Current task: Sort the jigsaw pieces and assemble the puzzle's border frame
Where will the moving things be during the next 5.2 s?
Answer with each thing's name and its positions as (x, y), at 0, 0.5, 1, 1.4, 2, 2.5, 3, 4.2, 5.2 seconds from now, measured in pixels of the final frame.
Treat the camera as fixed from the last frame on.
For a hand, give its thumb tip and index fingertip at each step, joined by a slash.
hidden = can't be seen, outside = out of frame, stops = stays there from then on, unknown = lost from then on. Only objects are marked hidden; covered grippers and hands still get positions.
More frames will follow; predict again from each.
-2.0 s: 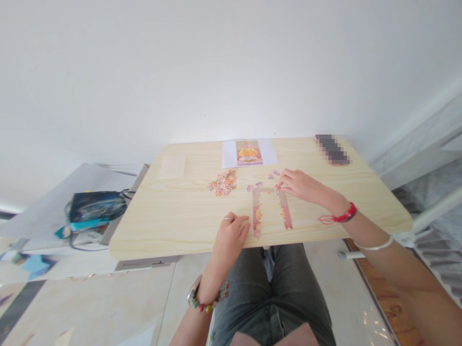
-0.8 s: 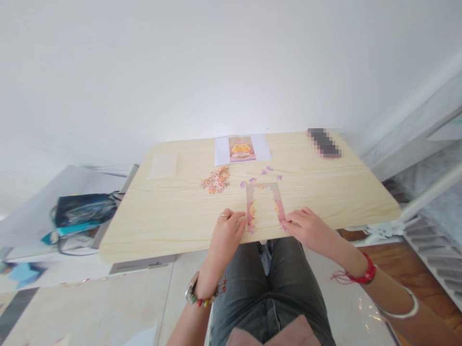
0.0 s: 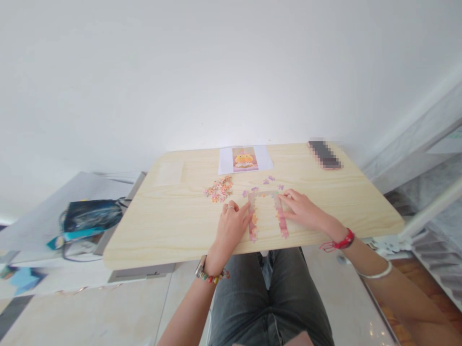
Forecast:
purple jigsaw piece: (282, 187) (281, 188) (281, 188) (285, 206) (281, 210) (275, 217) (270, 223) hidden hidden
purple jigsaw piece: (245, 193) (245, 193) (245, 193) (245, 193) (245, 193) (245, 193) (245, 193) (243, 216) (255, 234)
left hand: (250, 213)/(250, 204) (250, 209)/(249, 199) (243, 211)/(242, 200) (248, 230)/(253, 219) (239, 213)/(242, 204) (239, 205)/(242, 196) (233, 218)/(236, 209) (228, 224)/(230, 216) (250, 233)/(251, 235)
right hand: (281, 213)/(275, 198) (278, 207)/(274, 196) (282, 189)/(282, 190) (286, 208)/(287, 208) (282, 212)/(283, 214) (269, 215)/(273, 215) (247, 193)/(249, 193) (244, 218)/(249, 217) (258, 235)/(258, 234)

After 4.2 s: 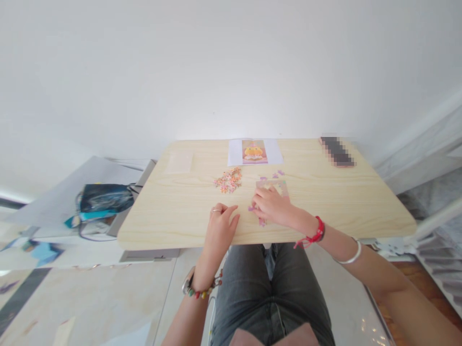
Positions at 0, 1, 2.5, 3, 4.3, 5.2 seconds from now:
purple jigsaw piece: (252, 208) (263, 226) stops
left hand: (236, 215)/(238, 207) (257, 225)/(258, 227) (259, 229)/(262, 225) (260, 228)/(261, 228) (254, 222)/(257, 222) (250, 224)/(253, 227)
right hand: (252, 210)/(257, 209) (265, 227)/(265, 226) (273, 228)/(275, 228) (271, 227)/(272, 227) (272, 187)/(271, 190) (282, 174)/(281, 172)

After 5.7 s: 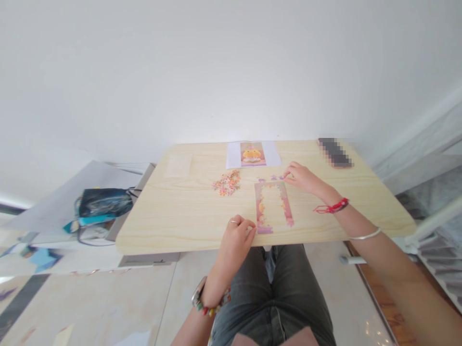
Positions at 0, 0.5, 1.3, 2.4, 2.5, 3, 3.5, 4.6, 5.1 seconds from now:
purple jigsaw piece: (282, 178) (277, 230) stops
purple jigsaw piece: (274, 178) (274, 178) (274, 178) hidden hidden (273, 178) (274, 176) (283, 229) (281, 229)
left hand: (253, 229)/(255, 230) (263, 237)/(269, 236) (268, 235)/(273, 233) (249, 227)/(253, 224) (249, 226)/(253, 224) (254, 226)/(258, 224) (267, 235)/(273, 233) (272, 238)/(275, 240) (272, 236)/(277, 236)
right hand: (285, 181)/(284, 181) (279, 229)/(280, 230) (277, 230)/(279, 232) (262, 178)/(263, 181) (265, 175)/(266, 178) (276, 178)/(276, 179) (276, 177)/(276, 177) (285, 229)/(287, 232) (282, 228)/(283, 232)

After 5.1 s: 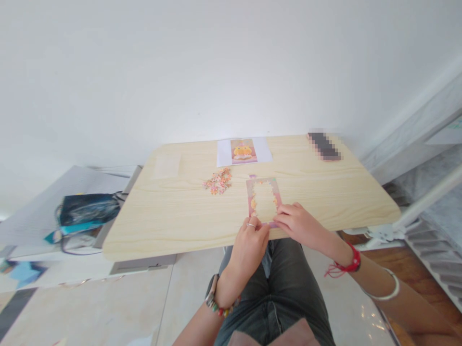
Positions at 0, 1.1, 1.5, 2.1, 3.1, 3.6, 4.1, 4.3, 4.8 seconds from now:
purple jigsaw piece: (253, 176) (258, 172) (257, 172) (256, 171) (283, 222) stops
left hand: (265, 231)/(270, 231) (256, 229)/(260, 231) (244, 192)/(247, 188) (253, 172)/(253, 172) (279, 225)/(277, 222) stops
right hand: (275, 223)/(276, 226) (259, 168)/(255, 166) (258, 172)/(259, 174) (258, 172)/(259, 172) (285, 222)/(285, 220) (285, 223)/(285, 222) (285, 225)/(283, 226) (286, 225)/(283, 227) (285, 219)/(279, 218)

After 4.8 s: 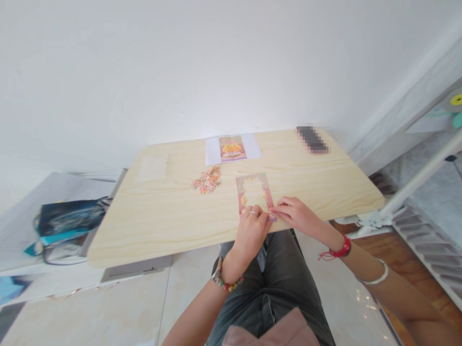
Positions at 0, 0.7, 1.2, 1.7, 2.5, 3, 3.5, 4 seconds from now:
left hand: (269, 221)/(268, 220) (269, 220)/(268, 218) (269, 219)/(268, 218) (268, 225)/(271, 220) (240, 214)/(241, 195) (238, 205)/(235, 184) (241, 196)/(239, 180) (238, 200)/(237, 183)
right hand: (275, 214)/(270, 213) (275, 219)/(276, 217) (275, 218)/(276, 217) (278, 220)/(273, 222) (269, 214)/(261, 192) (267, 201)/(262, 175) (266, 198)/(257, 178) (264, 199)/(257, 181)

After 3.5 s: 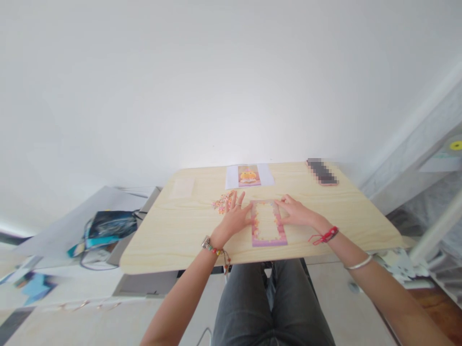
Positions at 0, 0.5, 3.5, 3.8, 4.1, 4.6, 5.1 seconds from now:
partly assembled puzzle border: (268, 222) (267, 224) (259, 233) stops
pile of orange jigsaw pieces: (225, 202) (225, 202) (251, 197) (252, 196) (254, 198) (251, 197) (256, 198)
pink jigsaw piece: (283, 236) (282, 238) (275, 249) stops
purple jigsaw piece: (263, 244) (262, 246) (253, 258) stops
purple jigsaw piece: (256, 244) (254, 247) (245, 258) stops
purple jigsaw piece: (270, 243) (269, 246) (261, 258) stops
purple jigsaw piece: (277, 243) (276, 245) (268, 258) stops
purple jigsaw piece: (284, 242) (283, 244) (276, 257) stops
left hand: (255, 220)/(254, 204) (252, 224)/(252, 206) (243, 231)/(248, 220) (245, 202)/(248, 195) (251, 201)/(255, 196) (246, 200)/(249, 199) (239, 206)/(251, 201)
right hand: (278, 224)/(271, 204) (276, 225)/(270, 206) (252, 198)/(246, 194) (259, 197)/(256, 197) (260, 196)/(249, 193) (252, 200)/(255, 203) (262, 193)/(264, 199)

